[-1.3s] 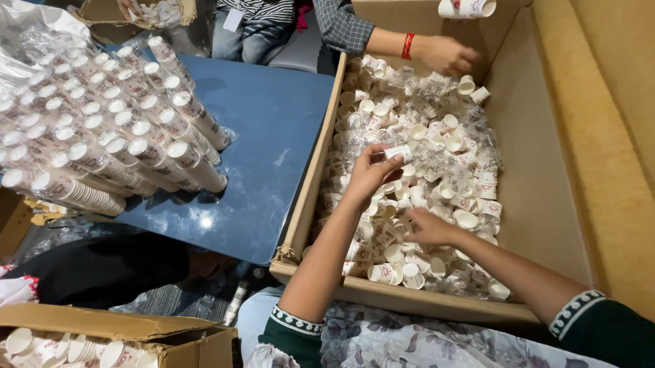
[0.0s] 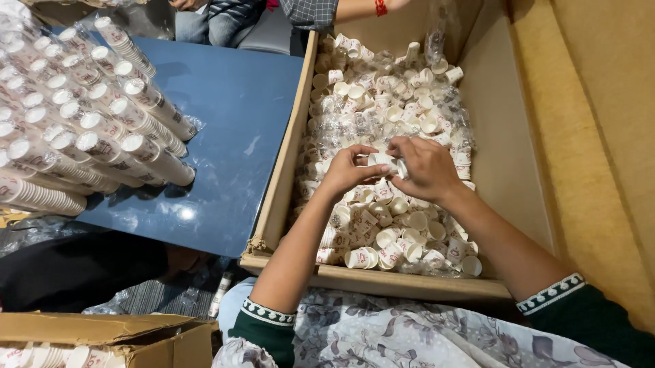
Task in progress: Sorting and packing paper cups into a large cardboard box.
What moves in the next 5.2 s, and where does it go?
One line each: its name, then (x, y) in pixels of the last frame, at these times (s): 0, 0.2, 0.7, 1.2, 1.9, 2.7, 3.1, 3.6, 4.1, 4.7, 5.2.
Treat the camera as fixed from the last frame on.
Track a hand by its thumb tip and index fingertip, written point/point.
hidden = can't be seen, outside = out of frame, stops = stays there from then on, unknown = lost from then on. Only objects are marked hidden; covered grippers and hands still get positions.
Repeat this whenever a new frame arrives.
stack of white paper cups: (379, 162) (379, 157) (388, 162) (356, 137) (367, 143) (369, 150) (358, 140) (368, 153) (378, 162) (370, 156) (379, 171)
white paper cup with red print: (402, 168) (406, 161) (404, 137) hidden hidden hidden hidden hidden hidden hidden hidden
white paper cup with red print: hidden hidden hidden hidden hidden hidden hidden (406, 139) (388, 154) hidden hidden
left hand: (384, 168)/(376, 155) (384, 165)/(381, 154) (381, 162)/(381, 153) (365, 138)/(367, 131) (375, 144)/(375, 135) (376, 163)/(371, 153) (365, 147)/(359, 145) (376, 161)/(373, 152) (387, 170)/(381, 162) (377, 159)/(371, 159) (386, 179)/(387, 172)
right hand: (394, 176)/(394, 145) (392, 167)/(396, 144) (411, 134)/(409, 123) (376, 173)/(378, 160) (376, 206)/(367, 189) (379, 163)/(378, 143) (367, 236)/(363, 232) (409, 149)/(405, 130) (394, 149)/(378, 156) (391, 201)/(389, 191) (424, 145)/(410, 146)

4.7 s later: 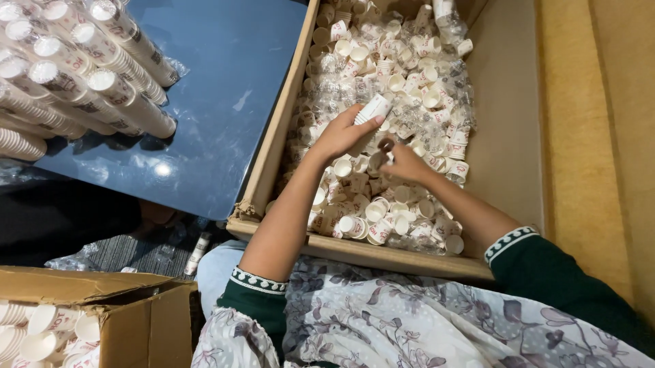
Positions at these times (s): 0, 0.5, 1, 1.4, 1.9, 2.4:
stack of white paper cups: (370, 113) (379, 130) (381, 132) (378, 133) (380, 126) (358, 99)
white paper cup with red print: hidden (418, 120) (393, 124) hidden hidden hidden
left hand: (379, 117)/(370, 117) (387, 139)/(387, 133) (390, 140)/(388, 129) (385, 140)/(379, 129) (382, 136)/(377, 130) (362, 102)/(360, 88)
right hand: (384, 165)/(383, 156) (429, 107)/(413, 107) (400, 111)/(386, 113) (405, 190)/(408, 176) (411, 114)/(414, 114) (375, 160)/(367, 161)

